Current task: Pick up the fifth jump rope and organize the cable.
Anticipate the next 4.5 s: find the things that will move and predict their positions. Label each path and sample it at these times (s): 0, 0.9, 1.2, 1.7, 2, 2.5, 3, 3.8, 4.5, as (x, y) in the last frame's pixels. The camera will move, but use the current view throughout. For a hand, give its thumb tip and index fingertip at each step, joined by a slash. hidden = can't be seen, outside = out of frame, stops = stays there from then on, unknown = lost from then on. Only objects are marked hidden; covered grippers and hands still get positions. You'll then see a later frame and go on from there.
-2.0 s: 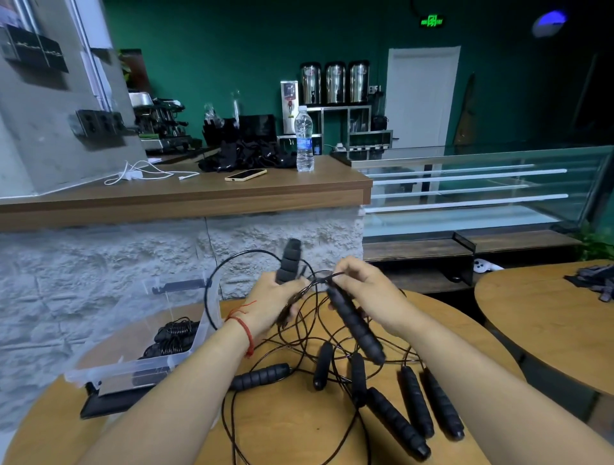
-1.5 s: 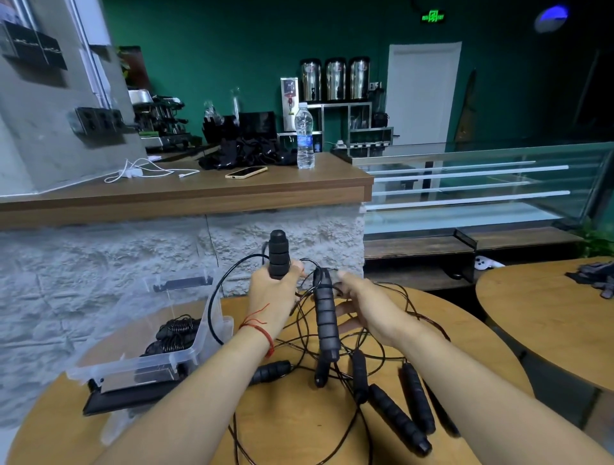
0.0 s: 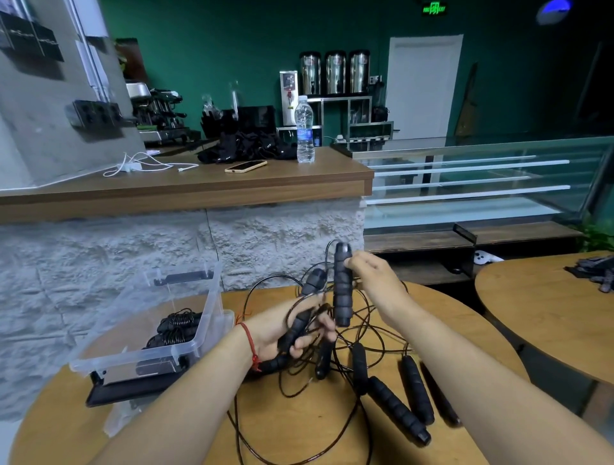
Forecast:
black jump rope with foam handles: (307, 307) (316, 278) (312, 286) (318, 281) (287, 268) (264, 184) (198, 174) (241, 216) (219, 193)
left hand: (329, 294)/(331, 321) (336, 298)/(328, 287) (332, 313)/(333, 270) (334, 299)/(322, 295) (304, 286)/(297, 280) (292, 181)/(285, 185) (226, 164)/(218, 169) (267, 216)/(260, 222) (234, 171)/(233, 188)
right hand: (344, 261)/(348, 272) (334, 267)/(325, 277) (332, 285)/(323, 304) (332, 284)/(330, 281) (384, 282)/(374, 259) (308, 271)/(295, 282) (338, 283)/(355, 299) (346, 237)/(353, 250) (350, 259)/(363, 276)

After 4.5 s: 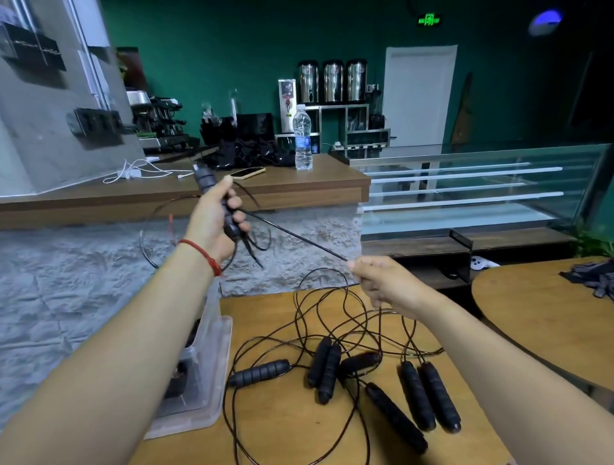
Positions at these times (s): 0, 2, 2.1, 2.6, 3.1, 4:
black jump rope with foam handles: (219, 199) (358, 311) (366, 302) (380, 279) (358, 279) (346, 285)
left hand: (234, 178)/(233, 194) (296, 281)/(297, 289) (297, 257)/(305, 267) (303, 266)/(302, 270) (323, 246)/(319, 273) (356, 287)/(341, 268)
right hand: (348, 264)/(360, 280) (341, 289)/(344, 286) (353, 288)/(357, 275) (373, 265)/(382, 246) (349, 264)/(362, 246) (346, 254)/(336, 257)

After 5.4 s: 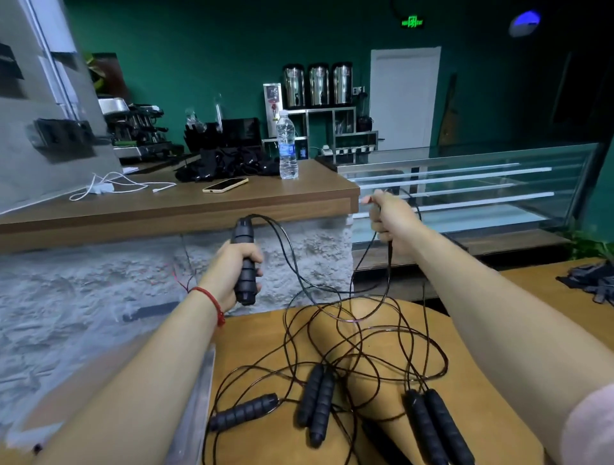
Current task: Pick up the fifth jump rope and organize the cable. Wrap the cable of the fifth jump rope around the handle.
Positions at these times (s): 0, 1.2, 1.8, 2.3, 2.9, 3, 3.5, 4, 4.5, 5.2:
black jump rope with foam handles: (246, 264) (296, 269) (300, 298) (296, 314) (298, 322) (296, 323) (291, 320) (285, 325) (285, 324) (290, 324)
left hand: (262, 259)/(256, 247) (303, 284)/(301, 259) (297, 312)/(292, 294) (296, 325)/(291, 306) (293, 331)/(296, 316) (295, 331)/(296, 313) (272, 300)/(276, 322) (270, 304)/(270, 327) (270, 304)/(270, 327) (283, 309)/(289, 316)
right hand: (377, 200)/(364, 204) (373, 230)/(386, 240) (302, 278)/(304, 290) (316, 296)/(321, 305) (296, 311)/(302, 314) (298, 308)/(301, 314) (305, 306)/(304, 310) (291, 316)/(294, 312) (295, 314)/(294, 313) (298, 312)/(295, 311)

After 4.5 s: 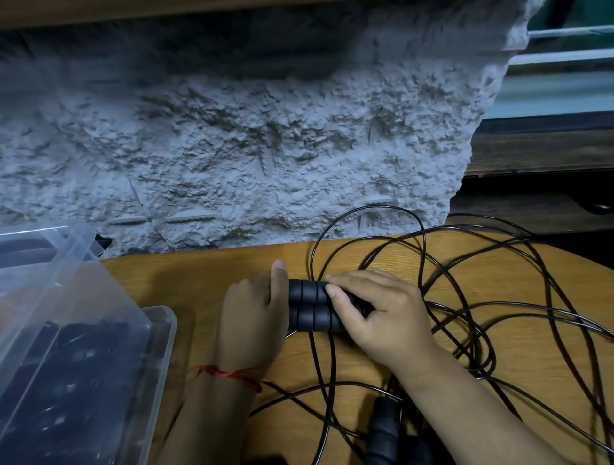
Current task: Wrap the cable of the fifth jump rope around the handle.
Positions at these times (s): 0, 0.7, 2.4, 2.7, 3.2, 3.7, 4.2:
black jump rope with foam handles: (311, 306) (321, 305) (250, 253) (248, 254) (210, 255) (246, 258) (305, 257)
left hand: (278, 258)/(276, 310) (308, 268)/(321, 283) unknown
right hand: (335, 283)/(332, 275) (342, 278)/(335, 274) (328, 263)/(336, 278) (300, 287)/(303, 293) (332, 268)/(344, 285) (307, 279)/(316, 291) (312, 272)/(314, 278)

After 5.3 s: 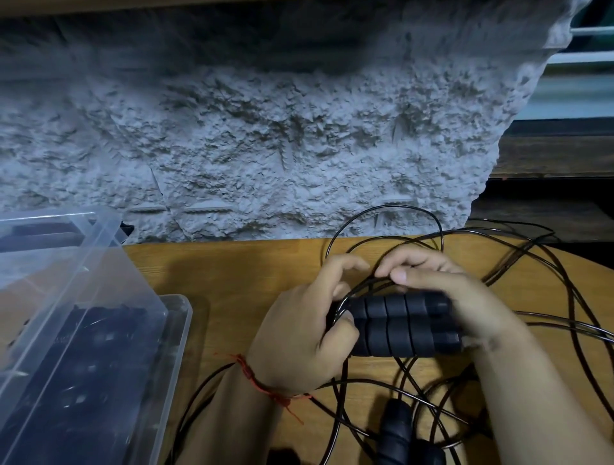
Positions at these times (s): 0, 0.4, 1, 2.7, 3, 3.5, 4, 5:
black jump rope with foam handles: (384, 324) (358, 290) (348, 276) (313, 264) (310, 262) (307, 255) (293, 250) (282, 248)
left hand: (348, 310)/(370, 268) (330, 281)/(355, 271) (314, 267)/(336, 278) (284, 249)/(314, 277) (286, 231)/(319, 271) (295, 229)/(309, 277) (307, 253)/(305, 264) (315, 277)/(298, 255)
right hand: (386, 276)/(372, 276) (359, 297)/(350, 298) (337, 280)/(336, 287) (320, 291)/(330, 294) (315, 293)/(317, 300) (305, 287)/(315, 282) (310, 283)/(324, 291) (332, 277)/(344, 287)

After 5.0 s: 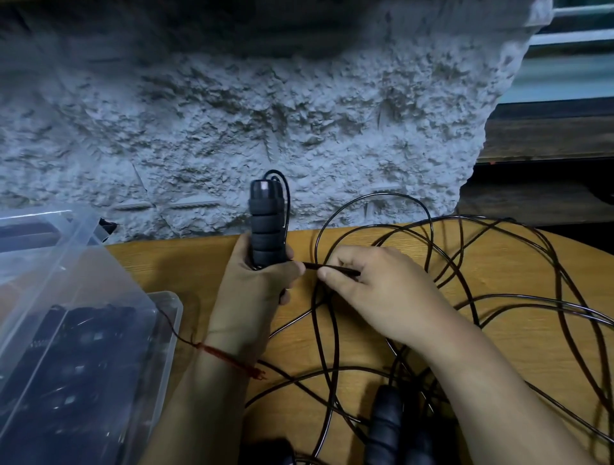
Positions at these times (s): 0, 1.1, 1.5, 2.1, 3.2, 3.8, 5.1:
black jump rope with foam handles: (269, 240) (339, 308) (363, 324) (376, 323) (293, 245) (290, 252) (367, 297)
left hand: (303, 268)/(286, 246) (339, 324)/(340, 295) (351, 346)/(359, 306) (381, 318)/(405, 312) (312, 267)/(302, 255) (309, 265)/(278, 257) (374, 328)/(363, 259)
right hand: (319, 267)/(333, 276) (328, 289)/(335, 277) (363, 293)/(364, 287) (367, 292)/(364, 294) (331, 272)/(346, 286) (301, 297)/(334, 309) (353, 264)/(366, 273)

